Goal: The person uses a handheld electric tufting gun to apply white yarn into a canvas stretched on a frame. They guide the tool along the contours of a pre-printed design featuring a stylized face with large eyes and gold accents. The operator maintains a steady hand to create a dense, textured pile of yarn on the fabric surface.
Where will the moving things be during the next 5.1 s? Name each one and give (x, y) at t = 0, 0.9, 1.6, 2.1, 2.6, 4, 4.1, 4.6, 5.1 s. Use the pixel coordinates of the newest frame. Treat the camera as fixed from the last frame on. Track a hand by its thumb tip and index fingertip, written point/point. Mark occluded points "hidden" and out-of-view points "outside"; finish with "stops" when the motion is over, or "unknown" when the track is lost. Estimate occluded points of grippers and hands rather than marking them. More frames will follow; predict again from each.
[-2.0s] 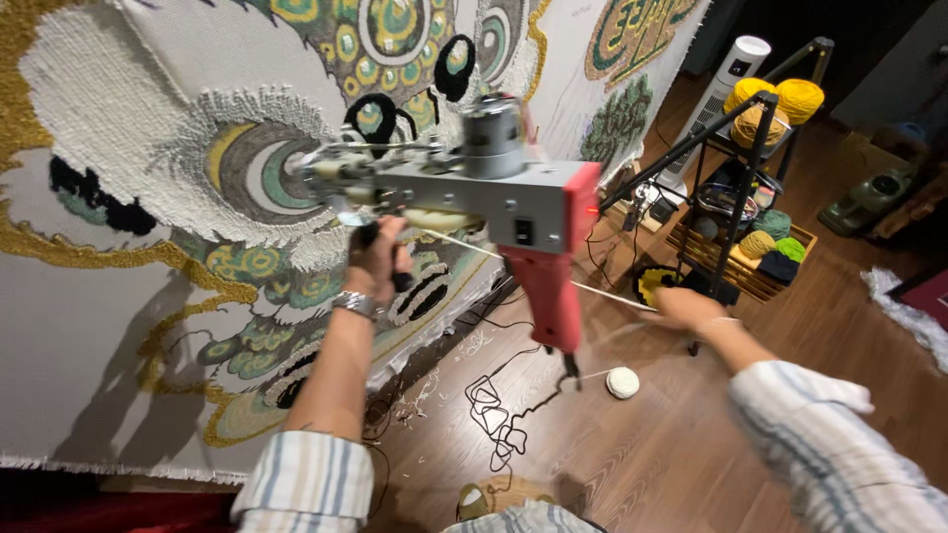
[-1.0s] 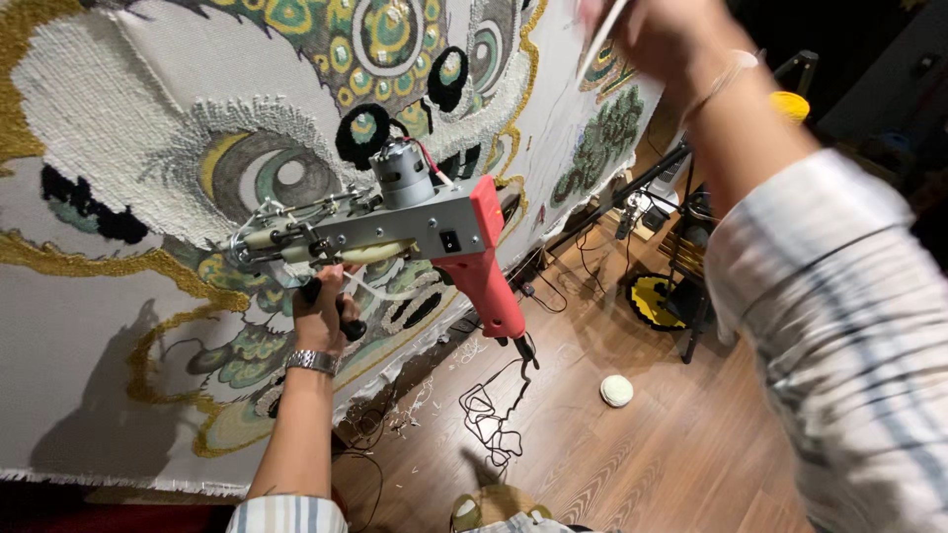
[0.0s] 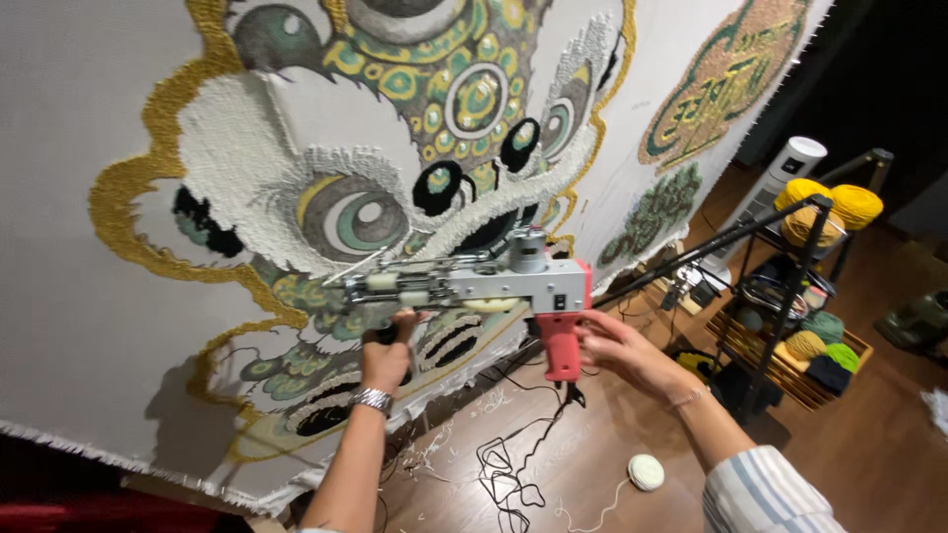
silver and red tufting gun: (504, 287) (518, 224) (498, 215) (490, 215) (495, 210) (503, 211) (499, 211) (493, 205) (470, 196)
white yarn strand: (419, 415) (404, 367) (388, 367) (378, 367) (381, 361) (380, 374) (378, 375) (374, 375) (372, 364)
left hand: (411, 314)/(417, 320) (403, 242)/(407, 247) (379, 232)/(387, 239) (371, 228)/(382, 238) (372, 229)/(382, 236) (382, 245)/(384, 247) (380, 242)/(383, 247) (374, 240)/(379, 240) (360, 220)/(367, 236)
right hand: (592, 339)/(576, 321) (528, 270)/(532, 281) (499, 265)/(503, 277) (489, 261)/(488, 279) (496, 259)/(493, 276) (510, 258)/(504, 277) (505, 256)/(502, 276) (495, 252)/(492, 274) (461, 246)/(468, 263)

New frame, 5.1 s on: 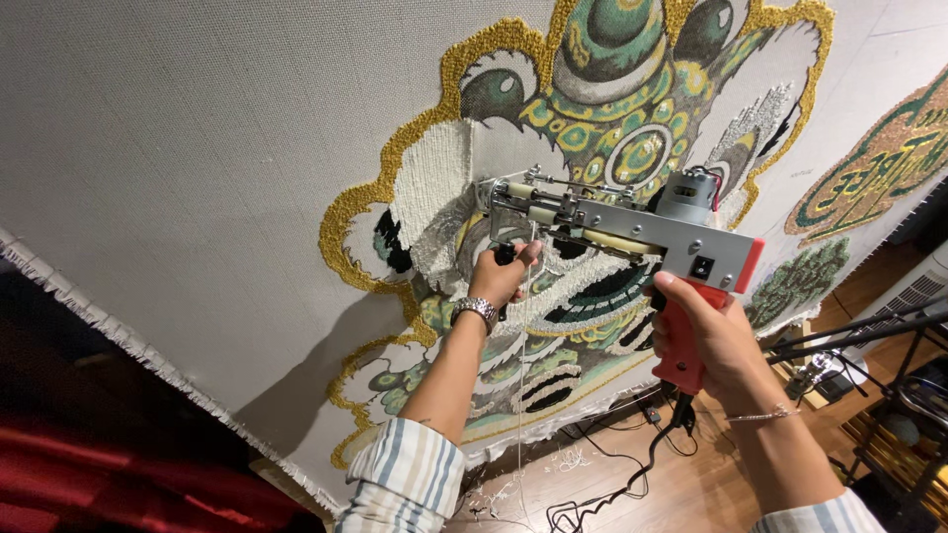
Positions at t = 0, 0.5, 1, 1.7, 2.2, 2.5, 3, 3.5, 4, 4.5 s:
silver and red tufting gun: (659, 237) (600, 248) (580, 252) (581, 245) (587, 238) (595, 232) (595, 220) (598, 211) (604, 199) (619, 197)
white yarn strand: (523, 370) (514, 364) (515, 356) (512, 350) (522, 340) (535, 335) (533, 321) (520, 286) (547, 293) (544, 314)
left hand: (540, 242)/(534, 257) (501, 252)/(485, 263) (467, 238)/(456, 259) (466, 228)/(456, 248) (471, 220)/(459, 242) (472, 212)/(459, 227) (470, 201)/(455, 220) (471, 192)/(456, 213) (470, 180)/(457, 204) (505, 189)/(488, 206)
right hand: (661, 280)/(657, 296) (589, 290)/(598, 304) (569, 301)/(575, 313) (568, 292)/(572, 299) (575, 285)/(579, 296) (580, 277)/(584, 289) (581, 266)/(583, 281) (584, 254)/(587, 268) (588, 245)/(589, 265) (609, 251)/(607, 261)

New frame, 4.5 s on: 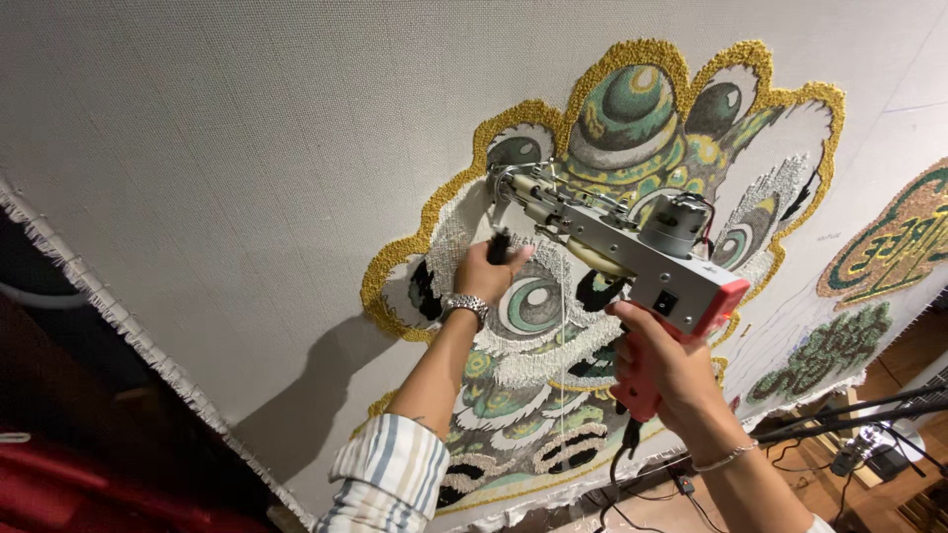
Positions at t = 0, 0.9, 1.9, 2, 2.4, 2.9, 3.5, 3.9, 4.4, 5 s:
silver and red tufting gun: (634, 262) (768, 297) (826, 348) (830, 353) (828, 373) (778, 362) (727, 328) (700, 319) (687, 316) (651, 302)
white yarn strand: (563, 370) (583, 426) (667, 458) (671, 462) (680, 468) (596, 486) (573, 454) (558, 446) (551, 444) (539, 433)
left hand: (529, 250)/(512, 265) (604, 297)/(595, 302) (797, 529)/(796, 521) outside/(800, 528) outside/(778, 524) (623, 359)/(617, 349) (584, 343)/(588, 348) (564, 339)/(568, 346) (567, 329)/(560, 342) (545, 311)/(539, 322)
right hand: (623, 311)/(622, 321) (786, 354)/(724, 347) (844, 404)/(786, 402) (850, 411)/(791, 408) (855, 434)/(787, 425) (824, 421)/(751, 419) (756, 377)/(702, 380) (723, 364)/(675, 367) (704, 358)/(662, 364) (654, 347)/(634, 355)

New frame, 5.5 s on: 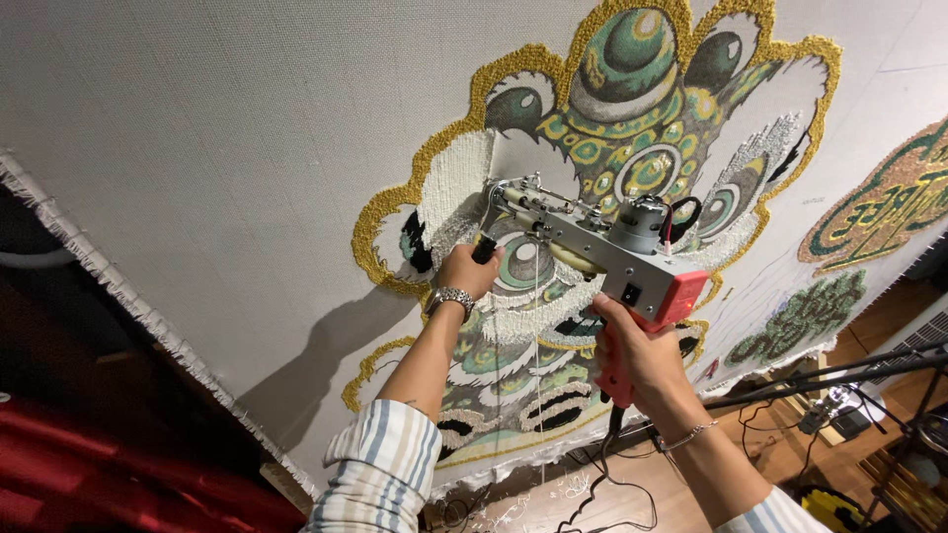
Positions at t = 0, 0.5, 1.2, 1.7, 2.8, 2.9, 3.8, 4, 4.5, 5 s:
silver and red tufting gun: (610, 259) (604, 256) (608, 244) (606, 239) (612, 225) (614, 224) (659, 216) (691, 220) (721, 236) (705, 257)
white yarn strand: (538, 378) (531, 370) (561, 331) (560, 329) (568, 310) (569, 316) (590, 329) (579, 346) (583, 363) (577, 379)
left hand: (504, 253)/(491, 270) (497, 241)/(484, 263) (496, 231)/(480, 251) (493, 225)/(473, 236) (492, 211)/(475, 230) (494, 208)/(476, 225) (550, 214)/(543, 207) (575, 222)/(574, 222) (592, 231)/(589, 231) (582, 258)/(583, 252)
right hand: (600, 300)/(600, 319) (593, 294)/(593, 316) (600, 284)/(599, 300) (596, 281)/(596, 298) (599, 267)/(599, 285) (600, 266)/(599, 284) (654, 267)/(634, 275) (699, 276)/(661, 280) (737, 293)/(687, 292) (724, 312)/(680, 314)

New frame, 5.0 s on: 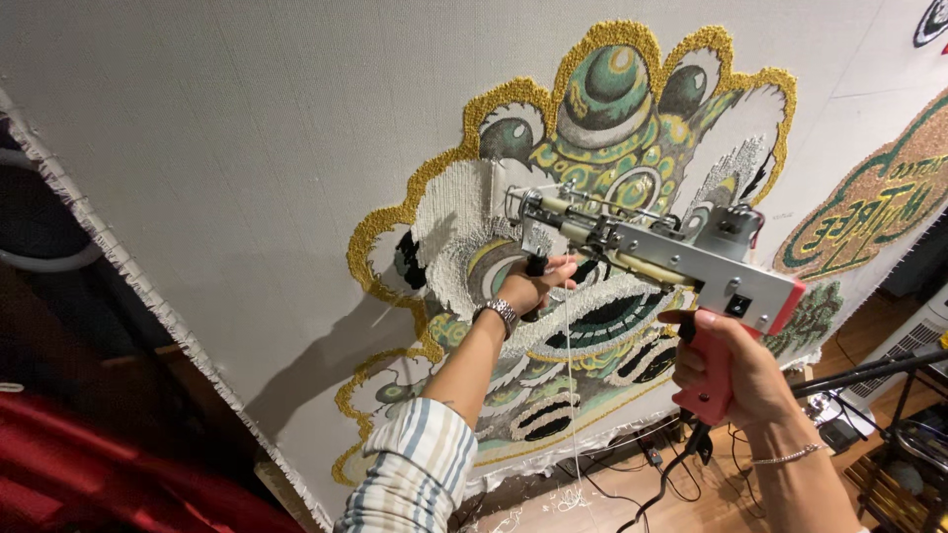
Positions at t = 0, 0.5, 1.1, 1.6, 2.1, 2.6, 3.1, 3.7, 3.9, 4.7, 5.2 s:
silver and red tufting gun: (687, 266) (660, 291) (647, 294) (637, 291) (595, 295) (573, 296) (568, 297) (570, 288) (573, 286) (582, 263) (596, 251)
white yarn strand: (570, 385) (549, 406) (544, 410) (545, 401) (524, 396) (547, 381) (524, 377) (523, 371) (528, 366) (544, 354) (545, 329)
left hand: (573, 268)/(575, 263) (559, 305)/(557, 310) (549, 313)/(550, 317) (546, 305)/(544, 309) (520, 289)/(515, 296) (500, 281)/(491, 295) (484, 274)/(468, 291) (486, 265)/(473, 284) (488, 260)/(474, 278) (493, 245)/(479, 261) (498, 234)/(486, 250)
right hand: (705, 316)/(665, 320) (675, 337)/(639, 344) (659, 335)/(630, 346) (645, 332)/(621, 341) (590, 332)/(591, 341) (563, 338)/(567, 352) (554, 335)/(559, 348) (556, 328)/(560, 336) (556, 327)/(558, 331) (569, 308)/(572, 317) (581, 295)/(582, 305)

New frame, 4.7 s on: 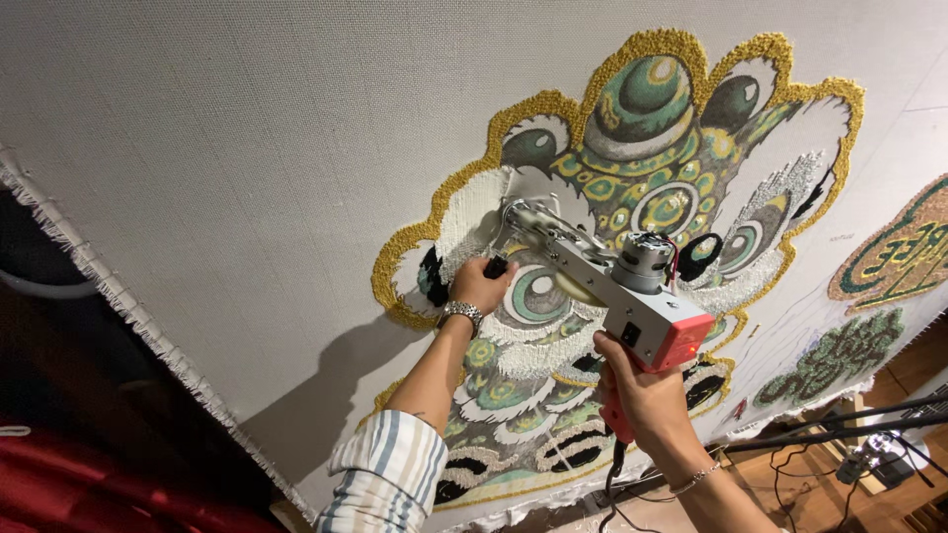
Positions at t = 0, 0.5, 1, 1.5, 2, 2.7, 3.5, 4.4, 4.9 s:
silver and red tufting gun: (615, 290) (630, 278) (631, 267) (635, 255) (655, 257) (778, 285) (738, 294) (607, 296) (620, 343)
white yarn strand: (570, 385) (572, 359) (576, 351) (592, 340) (626, 322) (640, 407) (611, 429) (637, 445) (611, 424)
left hand: (517, 266)/(503, 282) (523, 255)/(510, 272) (526, 246)/(512, 265) (529, 232)/(517, 255) (560, 243)/(547, 246) (639, 285)/(637, 289) (602, 331)/(613, 332) (521, 328)/(529, 333) (547, 367)/(549, 374)
right hand: (600, 341)/(603, 350) (614, 328)/(615, 339) (615, 317)/(615, 327) (621, 302)/(621, 319) (644, 308)/(640, 319) (803, 349)/(756, 341) (625, 487)/(616, 468) outside (890, 286)/(865, 288)

